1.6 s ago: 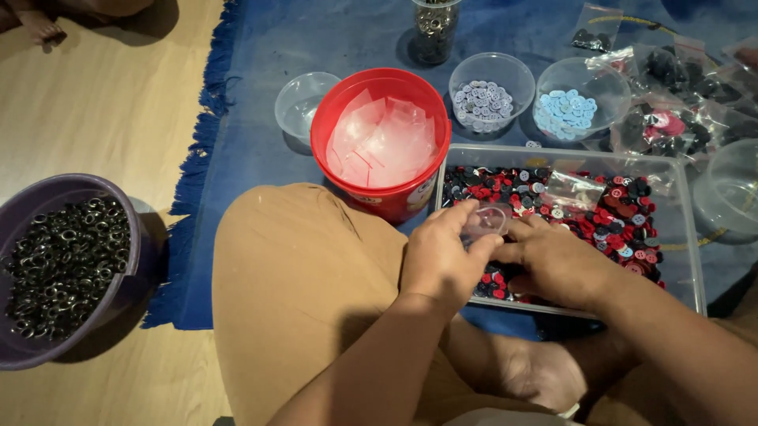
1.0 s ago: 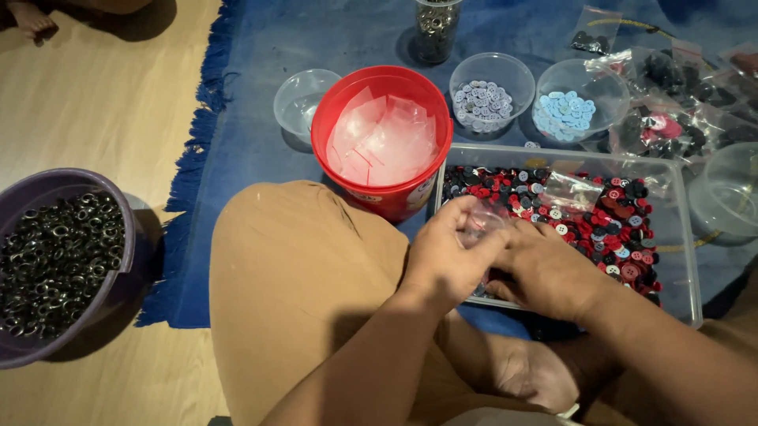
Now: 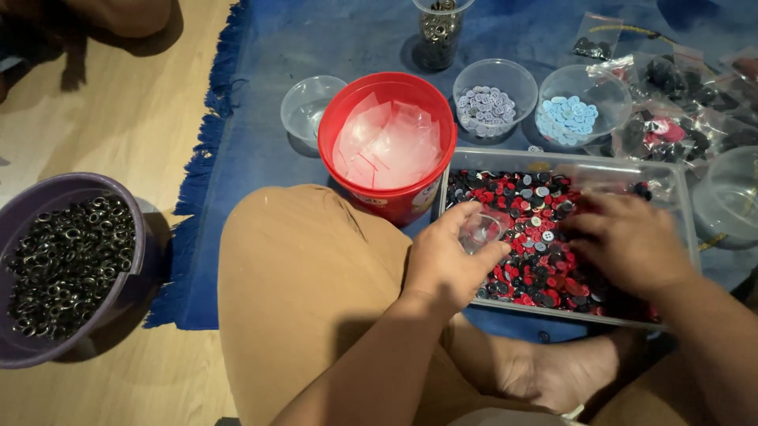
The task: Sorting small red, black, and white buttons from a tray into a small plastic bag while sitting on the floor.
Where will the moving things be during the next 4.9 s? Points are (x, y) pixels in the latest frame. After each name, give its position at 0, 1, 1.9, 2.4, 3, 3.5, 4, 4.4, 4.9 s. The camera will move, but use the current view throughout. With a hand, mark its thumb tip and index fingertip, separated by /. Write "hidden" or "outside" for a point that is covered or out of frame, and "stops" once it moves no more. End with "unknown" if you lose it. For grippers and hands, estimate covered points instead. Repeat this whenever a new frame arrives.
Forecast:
small clear plastic bag: (482, 233) (481, 233) (505, 252) (499, 249) (501, 250) (504, 251) (500, 252) (491, 235) (489, 233)
left hand: (499, 252)/(480, 213) (498, 249)/(490, 221) (514, 283)/(504, 233) (511, 272)/(498, 230) (513, 273)/(500, 230) (514, 276)/(498, 231) (511, 278)/(497, 232) (501, 253)/(490, 220) (502, 250)/(483, 216)
right hand: (576, 248)/(570, 225) (570, 249)/(561, 231) (535, 241)/(526, 236) (605, 228)/(607, 220) (582, 225)/(578, 210) (569, 233)/(551, 215) (550, 225)/(548, 231) (532, 221)/(520, 219) (555, 248)/(545, 247)

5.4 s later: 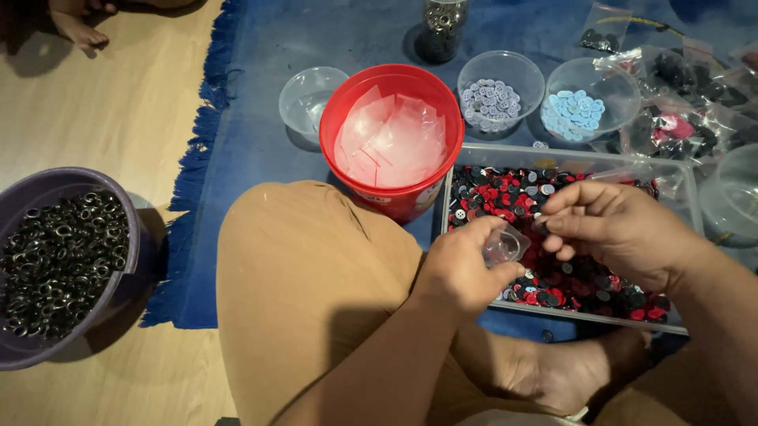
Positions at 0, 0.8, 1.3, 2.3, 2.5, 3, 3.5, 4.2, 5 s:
left hand: (513, 273)/(506, 230) (510, 260)/(498, 221) (515, 268)/(502, 222) (511, 266)/(499, 223) (510, 272)/(501, 228) (505, 264)/(500, 228) (493, 270)/(500, 229) (518, 258)/(507, 218) (504, 248)/(498, 224)
right hand: (559, 221)/(550, 213) (534, 267)/(534, 265) (552, 216)/(543, 215) (529, 257)/(527, 251) (534, 229)/(529, 225) (518, 254)/(513, 255) (516, 265)/(511, 268) (573, 241)/(564, 210) (542, 259)/(537, 237)

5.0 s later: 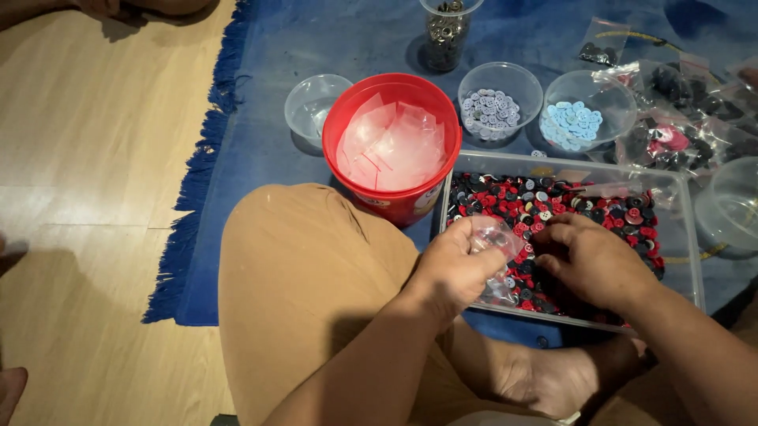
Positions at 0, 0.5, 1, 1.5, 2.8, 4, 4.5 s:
small clear plastic bag: (495, 246) (492, 242) (491, 244) (487, 239) (505, 249) (511, 256) (506, 252)
left hand: (507, 250)/(502, 227) (501, 265)/(486, 216) (514, 247)/(502, 234) (508, 260)/(501, 230) (520, 277)/(509, 237) (519, 289)/(514, 251) (514, 278)/(508, 249)
right hand: (545, 264)/(540, 242) (516, 258)/(500, 244) (549, 260)/(555, 226) (585, 256)/(566, 227) (619, 220)/(605, 218) (552, 232)/(540, 236) (549, 241)/(528, 237)

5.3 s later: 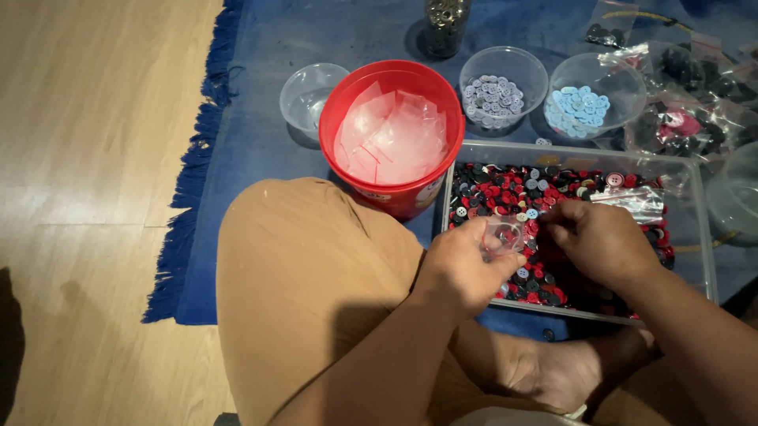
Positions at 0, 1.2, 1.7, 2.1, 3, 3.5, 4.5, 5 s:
left hand: (515, 261)/(504, 232) (519, 272)/(507, 251) (511, 254)/(504, 240) (513, 256)/(503, 241) (514, 263)/(509, 244) (522, 254)/(500, 240) (515, 262)/(506, 242) (519, 261)/(511, 241)
right hand: (559, 233)/(550, 224) (528, 255)/(507, 254) (521, 238)/(511, 216) (550, 231)/(549, 225) (529, 228)/(511, 232) (507, 280)/(502, 260) (576, 233)/(564, 217) (594, 227)/(583, 224)

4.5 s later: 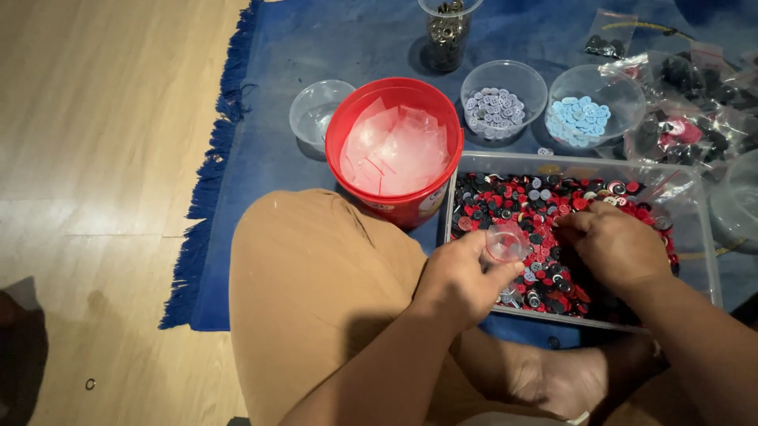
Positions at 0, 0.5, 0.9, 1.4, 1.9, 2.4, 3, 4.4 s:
small clear plastic bag: (506, 245) (510, 245) (516, 257) (523, 248) (524, 245) (529, 259) (525, 247) hidden
left hand: (514, 270)/(505, 251) (517, 269)/(510, 250) (519, 281)/(513, 259) (518, 262)/(521, 237) (513, 259)/(525, 240) (531, 274)/(522, 260) (519, 267)/(516, 260) (517, 288)/(527, 251)
right hand: (578, 241)/(566, 225) (594, 235)/(583, 233) (588, 238)/(586, 243) (560, 244)/(534, 239) (601, 282)/(593, 280) (559, 264)/(549, 267) (593, 254)/(584, 253) (527, 268)/(531, 259)

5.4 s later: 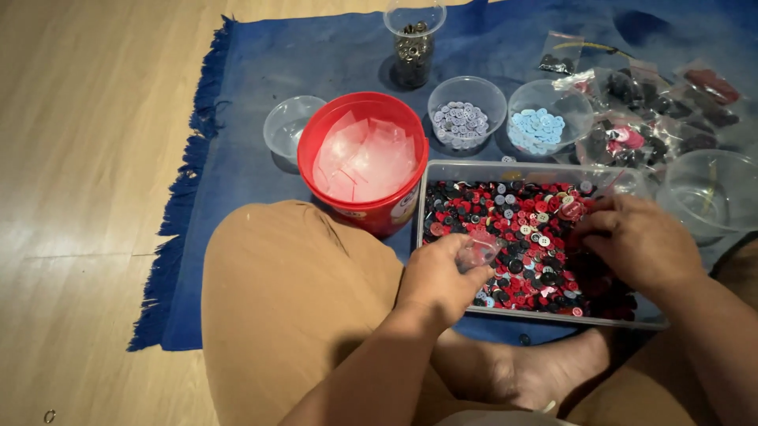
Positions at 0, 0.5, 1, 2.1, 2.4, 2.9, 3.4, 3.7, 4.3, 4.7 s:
small clear plastic bag: (477, 251) (483, 256) (488, 264) (486, 264) (486, 266) (487, 264) (484, 269) (488, 264) stops
left hand: (482, 274)/(476, 252) (487, 279)/(481, 257) (488, 288)/(483, 263) stops
right hand: (591, 240)/(581, 235) (544, 287)/(534, 277) (579, 243)/(577, 248) (512, 294)/(507, 294) (511, 303)/(507, 301) (524, 273)/(509, 273) (503, 278)/(487, 269) (578, 247)/(573, 250) (572, 253)/(563, 257) (539, 278)/(534, 271)

